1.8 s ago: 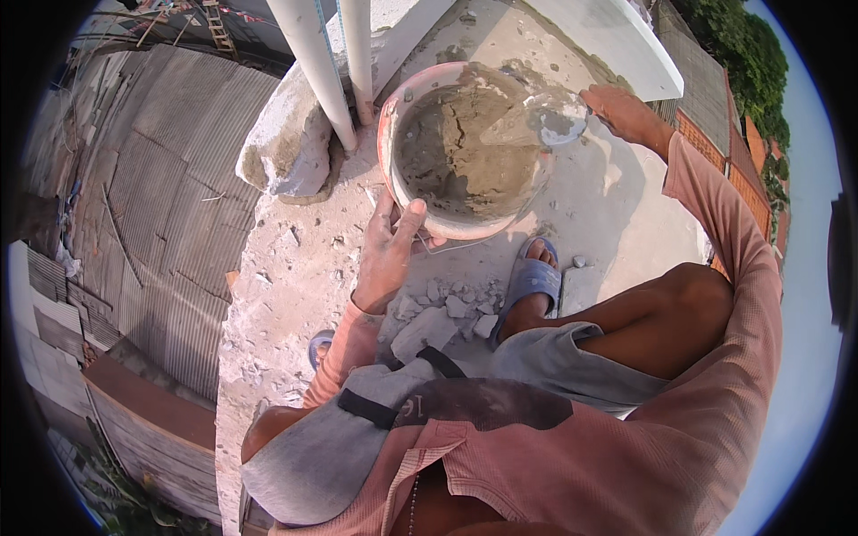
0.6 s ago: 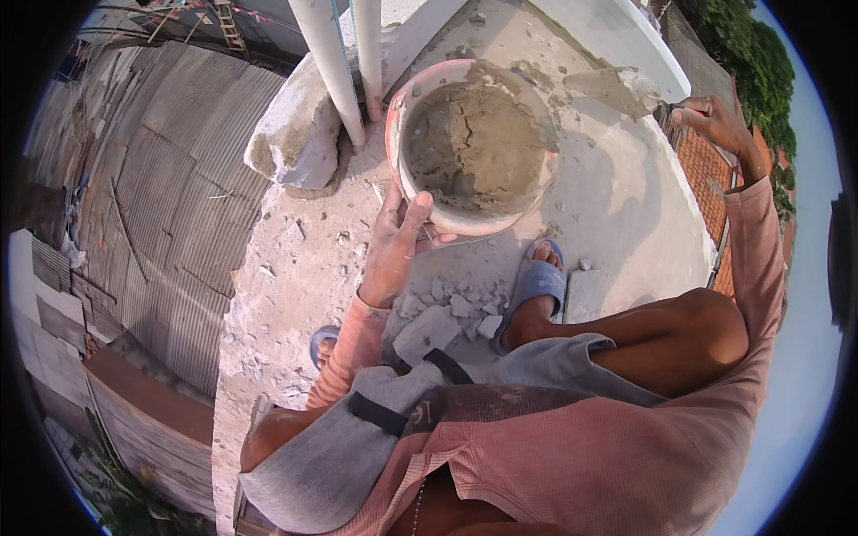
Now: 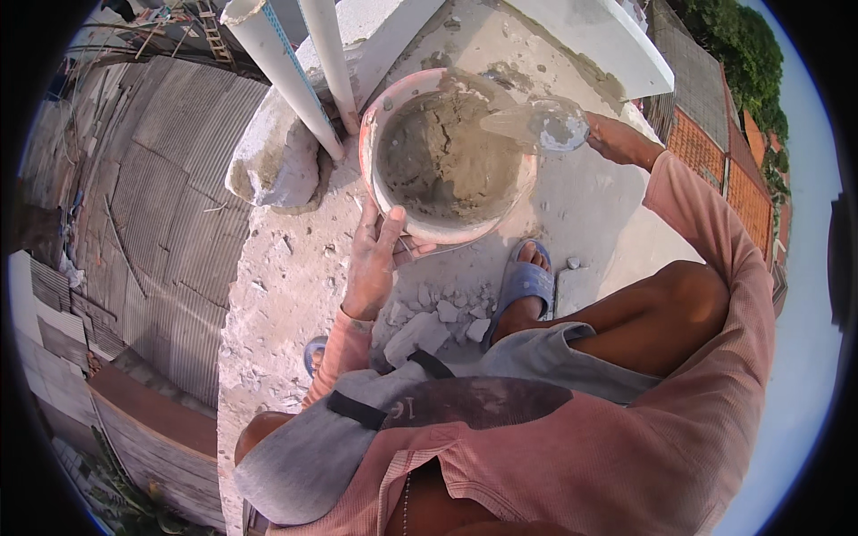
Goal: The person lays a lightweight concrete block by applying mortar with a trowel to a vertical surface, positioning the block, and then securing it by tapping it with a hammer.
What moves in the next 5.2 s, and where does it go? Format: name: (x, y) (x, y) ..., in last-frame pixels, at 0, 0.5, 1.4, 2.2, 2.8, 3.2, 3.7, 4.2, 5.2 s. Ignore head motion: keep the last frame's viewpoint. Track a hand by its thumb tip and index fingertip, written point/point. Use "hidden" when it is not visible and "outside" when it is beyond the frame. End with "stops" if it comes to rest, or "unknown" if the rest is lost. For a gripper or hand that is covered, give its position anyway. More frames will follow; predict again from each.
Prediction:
orange mortar bucket: (448, 155) (442, 156) (445, 155) (440, 155) (421, 165) stops
trowel with orange and black handle: (555, 126) (591, 81) (596, 96) (613, 143) (641, 39) (481, 153) (320, 242) (351, 240) (221, 236)
left hand: (396, 209)/(387, 185) (402, 205)/(395, 180) (398, 208)/(387, 184) (402, 205)/(395, 180) (234, 235)/(243, 194) (216, 241)/(244, 200) (216, 280)/(210, 276) (230, 281)/(224, 277) (238, 281)/(253, 287)
right hand: (584, 137)/(572, 122) (623, 117)/(626, 128) (625, 123)/(629, 145) (627, 159)/(626, 148) (627, 96)/(625, 100) (547, 197)/(560, 203) (327, 289)/(344, 291) (358, 293)/(371, 297) (218, 269)/(228, 283)

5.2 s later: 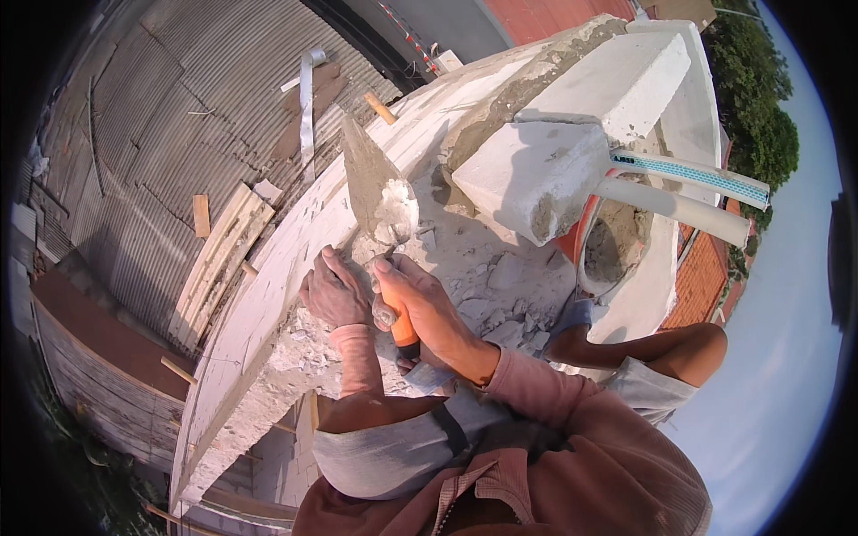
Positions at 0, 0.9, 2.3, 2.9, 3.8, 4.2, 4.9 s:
trowel with orange and black handle: (389, 217) (529, 77) (496, 115) (597, 35) (637, 20) (620, 19) (586, 52)
left hand: (331, 251)/(337, 256) (334, 244)/(328, 249) (330, 246)/(323, 253) (327, 249)/(319, 256) (325, 251)/(318, 258) (326, 250)/(318, 257) (331, 246)/(319, 249)
right hand: (392, 266)/(382, 278) (536, 43)/(564, 34) (493, 78)/(511, 53) (602, 18)/(611, 11) (647, 8)/(643, 0) (620, 12)/(626, 12) (587, 48)/(585, 38)

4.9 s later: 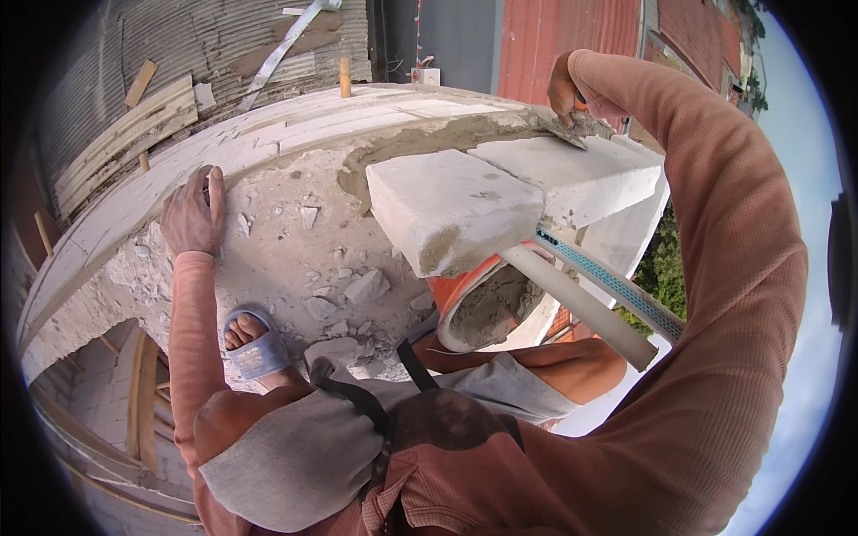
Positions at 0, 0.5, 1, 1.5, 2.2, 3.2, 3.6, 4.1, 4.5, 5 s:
trowel with orange and black handle: (566, 131) (510, 140) (472, 162) (561, 140) (651, 386) (498, 350) (362, 275) (379, 292) (347, 250) (358, 251)
left hand: (217, 171)/(206, 169) (220, 170)/(209, 166) (224, 169)/(214, 163) (227, 164)/(216, 162) (427, 231)/(432, 155) (430, 221)/(396, 154) (435, 217)/(411, 143) (434, 223)/(427, 193) (422, 203)/(405, 137) (414, 191)/(399, 130)
right hand: (570, 128)/(573, 121) (510, 136)/(523, 137) (475, 153)/(499, 157) (575, 121)/(593, 119) (660, 421)/(651, 419) (521, 391)/(511, 374) (337, 321)/(343, 307) (357, 340)/(369, 319) (305, 293)/(327, 275) (325, 292)/(348, 270)

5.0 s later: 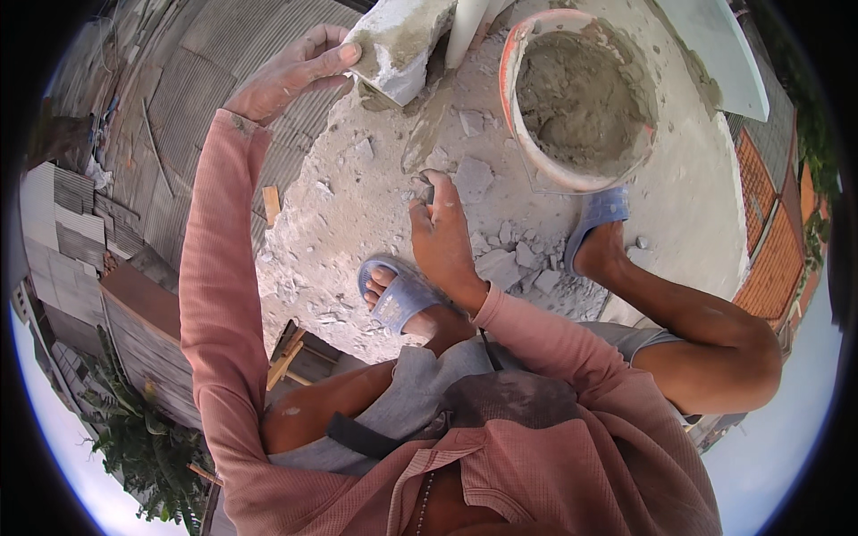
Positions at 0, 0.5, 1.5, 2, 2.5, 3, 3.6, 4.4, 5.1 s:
orange mortar bucket: (579, 100) (579, 100) (579, 100) (579, 100) (579, 100) (579, 100) (588, 94) (560, 159) (545, 170)
trowel with orange and black handle: (421, 147) (430, 108) (431, 122) (419, 142) (428, 123) (625, 217) (664, 34) outside outside
left hand: (352, 52)/(355, 43) (354, 51)/(358, 42) (355, 54)/(356, 44) (358, 54)/(360, 41) (361, 50)/(360, 40) (346, 45)/(348, 46) (532, 154)/(497, 115) (509, 257)/(486, 215) (478, 249)/(458, 226)
right hand: (415, 201)/(427, 171) (432, 150)/(438, 125) (449, 155)/(441, 137) (434, 182)/(429, 163) (445, 163)/(437, 149) (675, 259)/(663, 231) (694, 66)/(693, 58) outside (663, 22)/(660, 12)

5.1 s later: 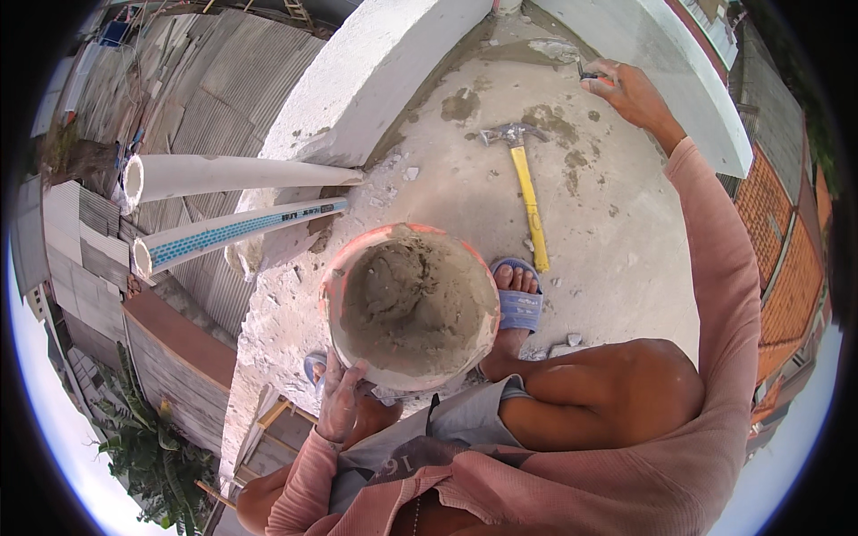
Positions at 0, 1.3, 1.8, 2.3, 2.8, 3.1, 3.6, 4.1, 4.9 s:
trowel with orange and black handle: (556, 55) (507, 63) (518, 89) (466, 123) (496, 133) (517, 70) (477, 34) (491, 55) (524, 66)
right hand: (588, 81)/(590, 65) (534, 65)/(523, 81) (539, 91)/(537, 118) (481, 123)/(493, 146) (527, 147)/(527, 181) (535, 90)/(532, 117) (472, 54)/(472, 72) (494, 60)/(492, 80) (542, 69)/(543, 88)

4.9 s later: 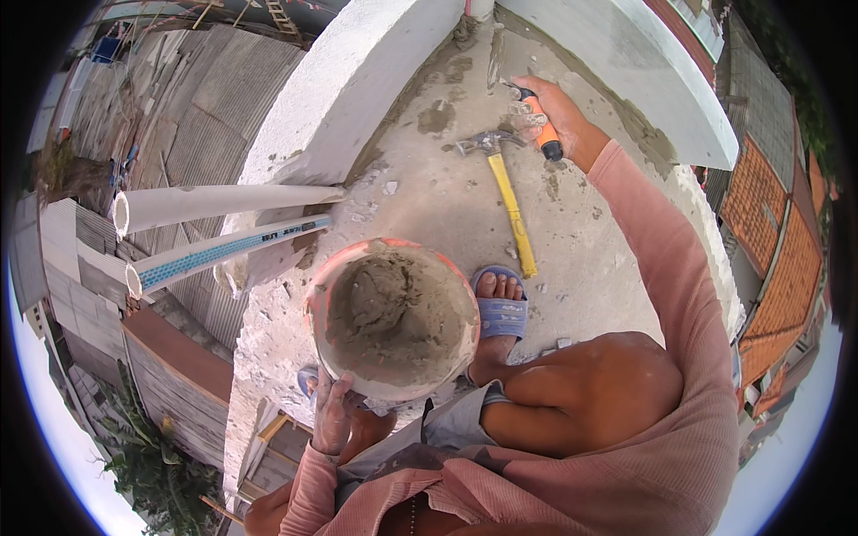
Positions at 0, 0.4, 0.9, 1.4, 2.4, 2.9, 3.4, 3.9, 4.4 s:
trowel with orange and black handle: (497, 74) (450, 54) (441, 35) (480, 75) (462, 59) (427, 79) (443, 28) (452, 79) (542, 132)
left hand: (346, 379)/(340, 352) (345, 379)/(340, 354) (344, 377)/(340, 353) (346, 380)/(343, 357) (347, 381)/(344, 362) (346, 382)/(343, 363) (352, 388)/(346, 373) (339, 381)/(345, 364) (339, 387)/(340, 369)
right hand: (516, 75)/(517, 94) (456, 60)/(460, 76) (446, 24)/(452, 45) (490, 79)/(494, 96) (471, 68)/(472, 87) (428, 86)/(428, 99) (445, 23)/(445, 39) (474, 79)/(477, 110) (555, 143)/(553, 161)

